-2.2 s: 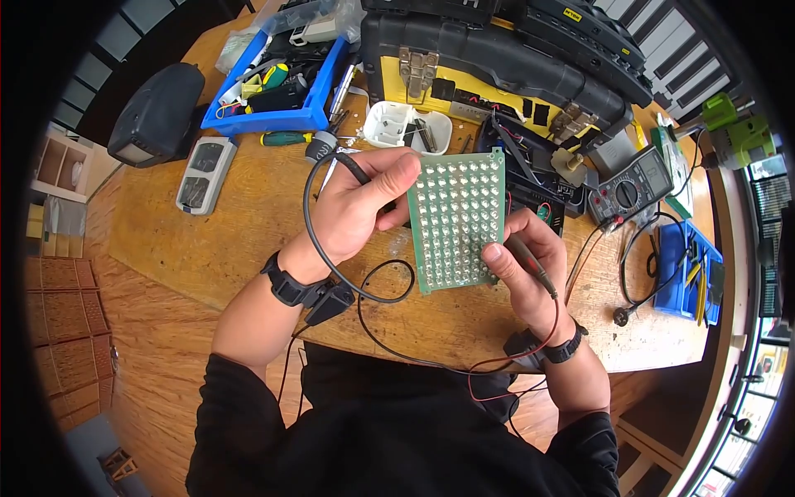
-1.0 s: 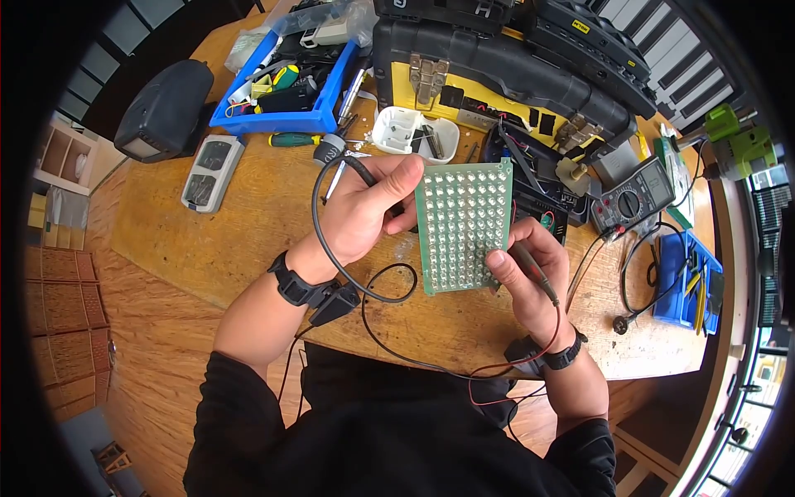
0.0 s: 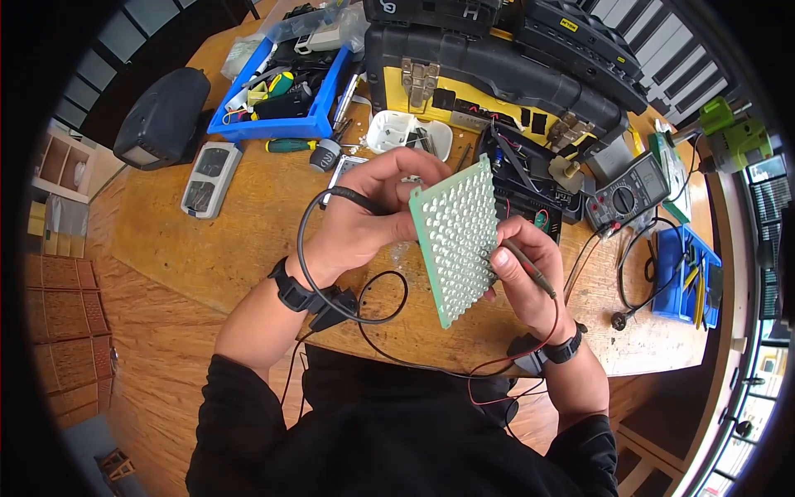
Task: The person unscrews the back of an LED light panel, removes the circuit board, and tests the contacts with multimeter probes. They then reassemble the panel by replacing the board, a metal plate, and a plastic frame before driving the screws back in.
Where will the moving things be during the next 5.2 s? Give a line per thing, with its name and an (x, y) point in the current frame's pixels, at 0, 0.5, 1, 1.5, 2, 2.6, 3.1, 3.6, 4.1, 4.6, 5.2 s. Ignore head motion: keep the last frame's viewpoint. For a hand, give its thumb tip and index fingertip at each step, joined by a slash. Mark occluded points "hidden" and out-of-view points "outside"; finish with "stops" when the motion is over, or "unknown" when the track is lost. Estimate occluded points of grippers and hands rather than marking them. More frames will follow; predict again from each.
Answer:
green LED circuit board: (457, 240) (449, 274) (449, 287) (446, 287) (449, 284) (454, 283) (455, 278) (459, 272) (469, 266) stops
black multimeter probe: (364, 203) (355, 216) (409, 244) (413, 228) (413, 222) (416, 229) (404, 215) (387, 198) (397, 239) (399, 225) (401, 226)
red multimeter probe: (525, 263) (502, 286) (540, 245) (516, 259) (525, 257) (513, 261) (529, 254) (533, 256) (538, 253) stops
left hand: (436, 221)/(447, 157) (424, 257)/(421, 216) (451, 264)/(433, 258) (443, 281)/(436, 259) (448, 272)/(437, 254) (452, 270)/(438, 254) (454, 242)/(443, 240) (435, 193)/(442, 213) (436, 248)/(429, 209) (445, 249)/(436, 207) (452, 241)/(439, 209)
right hand: (493, 251)/(487, 246) (461, 287)/(438, 280) (549, 237)/(512, 219) (490, 268)/(486, 247) (492, 256)/(487, 247) (471, 271)/(465, 245) (494, 254)/(486, 230) (497, 248)/(493, 226) (504, 244)/(499, 223) stops

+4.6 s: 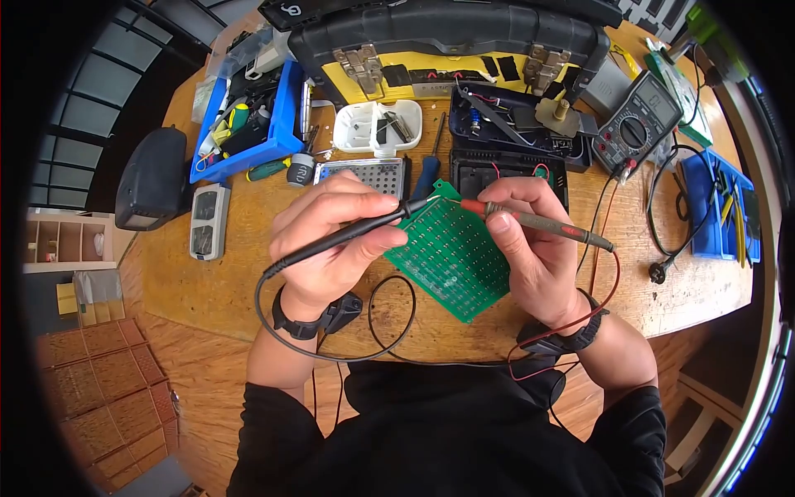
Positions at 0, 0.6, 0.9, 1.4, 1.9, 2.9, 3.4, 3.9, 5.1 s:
green LED circuit board: (453, 252) (452, 251) (451, 252) (452, 252) (453, 252) (454, 254) (455, 254) (454, 254) (453, 232)
black multimeter probe: (352, 231) (359, 230) (359, 229) (363, 236) (368, 242) (368, 242) (366, 235) (372, 250) (291, 261)
red multimeter probe: (535, 221) (534, 222) (533, 221) (534, 221) (534, 223) (542, 224) (543, 224) (543, 224) (539, 282)
left hand: (411, 244)/(387, 200) (421, 231)/(397, 199) (422, 229)/(401, 201) unknown
right hand: (487, 221)/(482, 195) (483, 220)/(481, 196) (484, 220)/(479, 196) (485, 217)/(480, 194) (485, 221)/(481, 197) (492, 216)/(486, 201) (490, 219)/(488, 202) (490, 218)/(487, 202) (480, 248)/(491, 230)

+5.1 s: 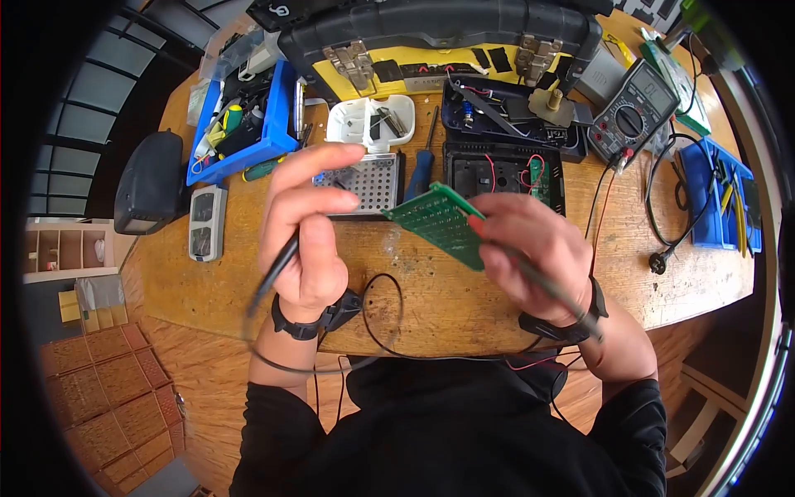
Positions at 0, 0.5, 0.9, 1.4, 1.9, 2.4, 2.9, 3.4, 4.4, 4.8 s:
green LED circuit board: (445, 225) (451, 238) (446, 234) (446, 235) (437, 239) (442, 235) (439, 229) (458, 239) stops
black multimeter probe: (282, 258) (335, 279) (333, 283) (335, 283) (333, 208) (337, 206) (297, 198) (331, 285) (348, 284) (349, 282)
red multimeter probe: (534, 273) (506, 354) (501, 353) (503, 347) (521, 243) (532, 250) (531, 253) (521, 304) (524, 312) (525, 313)
left hand: (336, 220)/(344, 186) (396, 222)/(415, 212) (392, 215)/(410, 213) (400, 221)/(410, 214) (415, 242)/(400, 221) (418, 241)/(400, 216) (313, 196)/(359, 157) (317, 352)/(343, 257) (333, 350)/(359, 265) (333, 345)/(357, 266)
right hand: (473, 240)/(483, 221) (464, 274)/(458, 294) (459, 277)/(454, 297) (457, 284)/(455, 292) (460, 245)/(461, 222) (476, 249)/(485, 219) (469, 245)/(481, 219) (453, 282)/(461, 249) (451, 284)/(462, 261) (450, 285)/(464, 261)

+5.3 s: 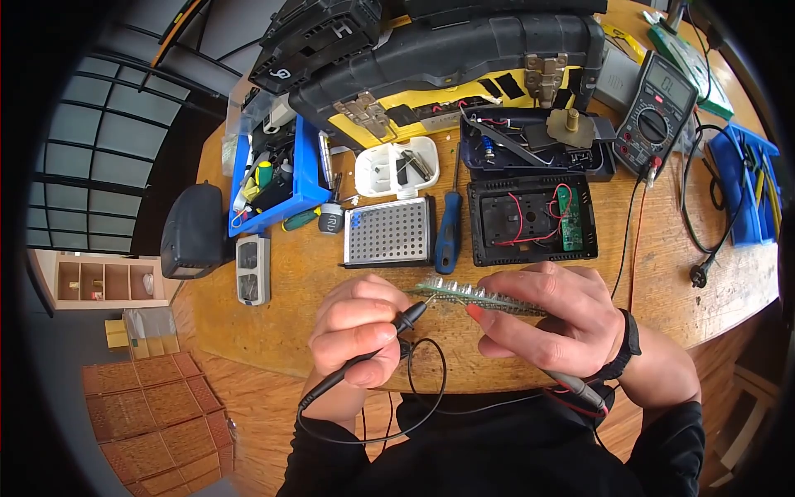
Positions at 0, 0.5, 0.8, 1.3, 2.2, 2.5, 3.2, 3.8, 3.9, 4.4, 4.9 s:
green LED circuit board: (479, 297) (472, 290) (486, 248) (423, 248) (487, 220) (486, 217) (486, 215) (366, 181) (375, 189) (374, 206) (425, 235)
black multimeter probe: (371, 347) (360, 349) (395, 287) (358, 316) (408, 296) (403, 293) (402, 291) (336, 285) (336, 290) (353, 353) (382, 361)
red multimeter probe: (543, 364) (546, 344) (577, 243) (636, 235) (595, 242) (592, 239) (599, 249) (495, 407) (468, 418) (610, 477) (550, 493)
left hand: (359, 398)/(378, 328) (342, 389)/(369, 331) (430, 252)/(411, 215) (393, 268)/(379, 251) (458, 276)/(400, 189) (455, 267)/(402, 187) (456, 267)/(401, 185) (387, 236)/(282, 198) (389, 242)/(281, 204) (400, 254)/(275, 221) (429, 261)/(349, 226)
right hand: (477, 338)/(482, 322) (483, 325)/(487, 299) (518, 239)/(521, 211) (571, 186)/(549, 160) (546, 208)/(525, 186) (539, 212)/(523, 181) (535, 217)/(521, 181) (437, 439)/(429, 360) (424, 439)/(428, 397) (566, 464)/(584, 462) (494, 493)/(521, 491)

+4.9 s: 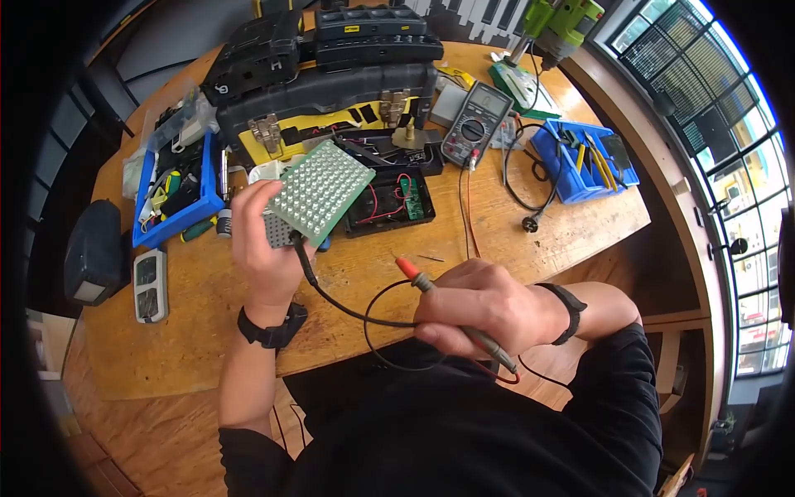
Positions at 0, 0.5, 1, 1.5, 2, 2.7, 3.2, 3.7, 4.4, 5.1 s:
green LED circuit board: (320, 190) (303, 184) (295, 183) (294, 185) (297, 188) (295, 187) (236, 254) (312, 328) (354, 327) (364, 309)
black multimeter probe: (303, 258) (520, 204) hidden hidden hidden hidden hidden hidden hidden hidden
red multimeter probe: (457, 317) (670, 139) hidden hidden hidden hidden hidden hidden hidden hidden
black plastic panel housing: (389, 201) (389, 201) (389, 201) (389, 201) (389, 201) (384, 202) (390, 208) (383, 301) (371, 307) (371, 307)
left hand: (320, 215)/(276, 180) (306, 212)/(262, 175) (297, 211)/(246, 178) (305, 216)/(243, 183) (308, 219)/(244, 183) (306, 222)/(231, 179) (249, 299)/(156, 266) (300, 355)/(231, 322) (340, 352)/(313, 310) (327, 328)/(307, 311)
right hand: (417, 334)/(436, 330) (633, 53)/(617, 79) (638, 10)/(638, 1) (527, 120)/(527, 115) (534, 151)/(515, 114) (415, 226)/(413, 214) (432, 248)/(427, 239) (421, 339)/(411, 326) (398, 318)/(396, 294) (402, 302)/(398, 278)

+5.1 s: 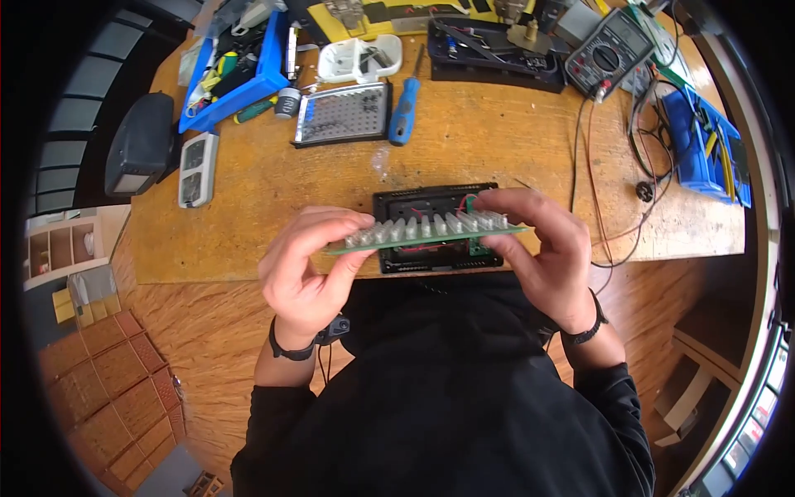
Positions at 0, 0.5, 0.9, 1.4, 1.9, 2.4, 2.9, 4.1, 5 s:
green LED circuit board: (429, 232) (545, 168) (487, 281) (437, 275) (434, 228) stops
white plastic parts tray: (360, 58) (360, 58) (360, 58) (360, 58) (360, 58) (360, 58) (360, 58) (347, 72) (464, 135)
left hand: (375, 245)/(352, 220) (313, 145)/(308, 120) (415, 307)/(434, 208) (403, 316)/(416, 250) (404, 271)/(413, 211) (411, 268)/(419, 210) (416, 267)/(419, 223) (324, 104)/(316, 59) (431, 164)/(432, 107)
right hand: (481, 236)/(485, 204) (564, 215)/(573, 208) (538, 278)/(541, 262) (497, 265)/(498, 249) (511, 218)/(517, 195) (511, 218)/(510, 196) (512, 218)/(514, 202) (523, 218)/(526, 211) (544, 195)/(549, 187)

